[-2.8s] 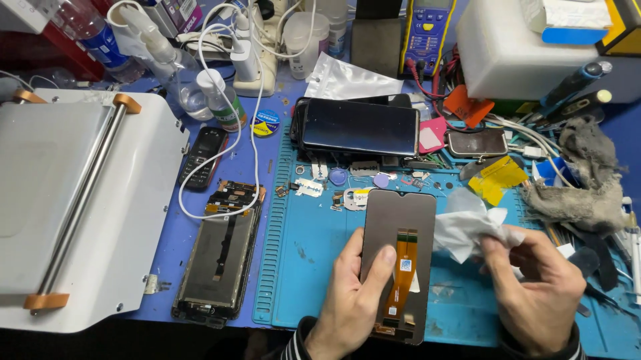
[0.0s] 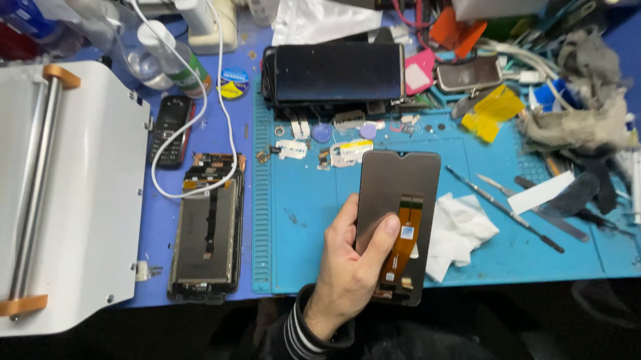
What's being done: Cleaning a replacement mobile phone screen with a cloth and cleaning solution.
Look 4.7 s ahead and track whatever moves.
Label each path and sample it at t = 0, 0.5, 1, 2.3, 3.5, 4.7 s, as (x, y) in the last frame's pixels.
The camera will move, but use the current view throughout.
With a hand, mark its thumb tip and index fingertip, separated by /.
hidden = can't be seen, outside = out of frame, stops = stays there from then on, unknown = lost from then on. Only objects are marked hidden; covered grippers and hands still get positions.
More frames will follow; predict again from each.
replacement phone screen: (397, 226) (395, 229) (395, 231) (383, 228) (386, 228) (399, 243)
white cleaning cloth: (457, 232) (457, 232) (457, 232) (475, 209) (465, 206) (469, 227)
left hand: (397, 227)/(400, 201) (392, 225)/(397, 196) (396, 226)/(397, 195) (387, 224)/(388, 192) (391, 226)/(393, 194) (416, 227)/(407, 204)

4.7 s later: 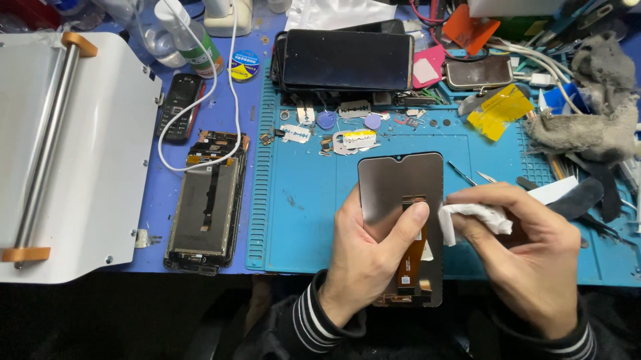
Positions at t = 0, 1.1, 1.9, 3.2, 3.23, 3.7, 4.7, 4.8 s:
replacement phone screen: (403, 228) (419, 249) (426, 251) (416, 250) (419, 250) (410, 246) (410, 236) (411, 235)
white cleaning cloth: (475, 220) (487, 202) (500, 214) (459, 195) (456, 195) (446, 170) (450, 199) (450, 198)
left hand: (421, 213)/(414, 190) (447, 238)/(441, 211) (448, 254)/(445, 230) (445, 236)/(443, 207) (450, 238)/(449, 204) (436, 223)/(432, 194) (432, 230)/(426, 203) (433, 231)/(424, 202)
right hand: (456, 229)/(457, 201) (479, 208)/(485, 196) (492, 228)/(477, 208) (455, 214)/(444, 183) (453, 214)/(440, 183) (456, 205)/(439, 171) (459, 194)/(448, 175) (453, 192)/(447, 177)

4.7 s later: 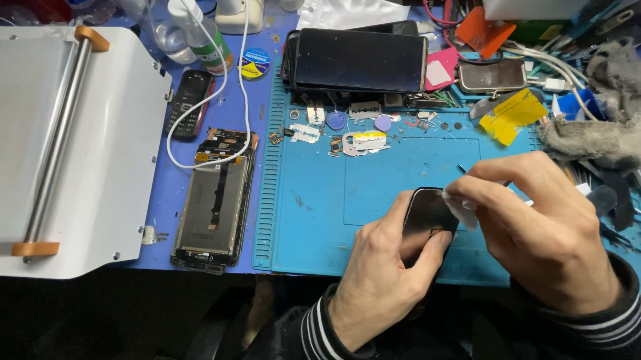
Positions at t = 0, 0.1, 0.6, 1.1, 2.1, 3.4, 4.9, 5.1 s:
replacement phone screen: (421, 245) (421, 244) (428, 258) (418, 253) (434, 261) (429, 259) (345, 218) (342, 215)
white cleaning cloth: (462, 208) (461, 208) (497, 185) (476, 206) (447, 216) (444, 216) (445, 284) (457, 276)
left hand: (443, 240)/(438, 212) (444, 241)/(436, 211) (448, 245)/(440, 214) (445, 238)/(443, 206) (460, 250)/(461, 197) (457, 253)/(456, 209) (384, 229)/(332, 157) (285, 198)/(356, 150)
right hand: (470, 203)/(460, 184) (464, 202)/(459, 186) (493, 182)/(472, 170) (496, 205)/(481, 181) (460, 215)/(455, 190) (446, 215)/(444, 192) (400, 280)/(403, 264) (440, 280)/(479, 248)

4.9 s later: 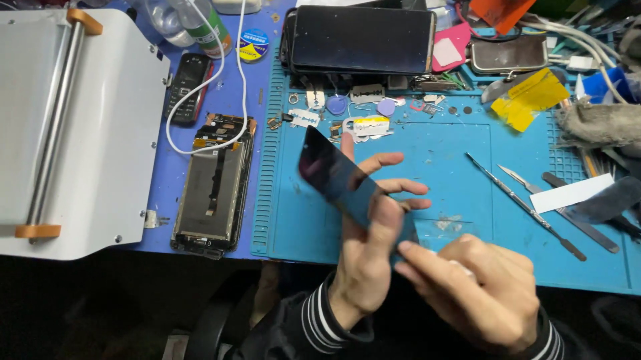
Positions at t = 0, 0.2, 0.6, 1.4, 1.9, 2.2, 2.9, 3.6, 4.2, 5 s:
replacement phone screen: (359, 198) (356, 195) (356, 188) (339, 182) (372, 196) (355, 180) (335, 171) (365, 207) (354, 197) (335, 217)
white cleaning cloth: (461, 270) (474, 262) (391, 259) (358, 211) (365, 174) (347, 181) (340, 205) (379, 133) (330, 131) (338, 176)
left hand: (399, 210)/(348, 135) (298, 176)/(373, 128) (304, 185)/(396, 132) (302, 187)/(339, 116) (337, 196)/(378, 136) (297, 187)/(327, 115) (295, 170)/(335, 108) (342, 216)/(359, 167) (294, 163)/(328, 103) (279, 214)/(341, 161)
right hand: (413, 263)/(418, 247) (455, 266)/(499, 234) (395, 267)/(387, 246) (359, 280)/(351, 200) (362, 311)/(363, 165) (353, 285)/(345, 177) (331, 297)/(345, 187) (340, 282)/(371, 133) (317, 279)/(328, 133) (323, 316)/(340, 171)

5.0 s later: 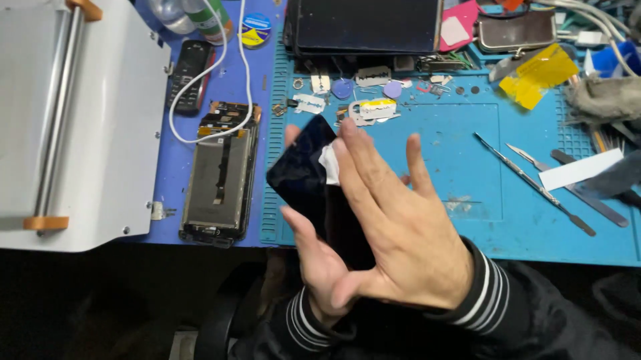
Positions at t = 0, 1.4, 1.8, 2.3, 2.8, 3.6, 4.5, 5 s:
replacement phone screen: (333, 205) (382, 233) (260, 219) (260, 219) (249, 224) (254, 237) (221, 255) (205, 264)
white cleaning cloth: (333, 162) (440, 207) (300, 177) (302, 179) (291, 182) (294, 191) (256, 207) (237, 213)
dirty grey rag: (607, 100) (607, 100) (633, 96) outside outside (478, 225) (439, 230) (416, 233)
left hand: (273, 205)/(336, 145) (386, 253)/(428, 206) (256, 233)/(291, 174) (255, 232)/(290, 176) (246, 234)/(279, 178) (245, 254)/(284, 195) (209, 277)/(238, 210) (191, 283)/(220, 215)
right hand: (325, 307)/(335, 156) (460, 228)/(459, 213) outside unknown

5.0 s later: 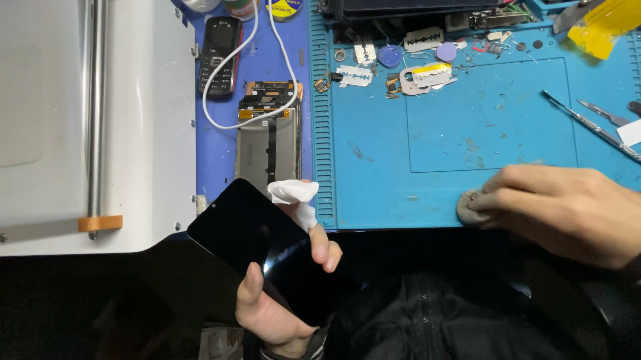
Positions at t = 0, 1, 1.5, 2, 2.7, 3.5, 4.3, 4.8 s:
replacement phone screen: (268, 252) hidden hidden (252, 274) (290, 282) (300, 269) (340, 259) (355, 265)
white cleaning cloth: (294, 197) hidden hidden (282, 226) (306, 223) (312, 213) (360, 211) (375, 220)
dirty grey rag: (474, 208) (395, 160) (348, 131) (532, 206) (377, 160) (584, 219) (604, 201) outside
right hand: (506, 226)/(475, 203) (334, 226)/(336, 227) (349, 167)/(336, 164) (555, 205)/(487, 174) (400, 160)/(392, 160) (619, 229)/(582, 210) (619, 200)/(588, 193) outside/(634, 295)

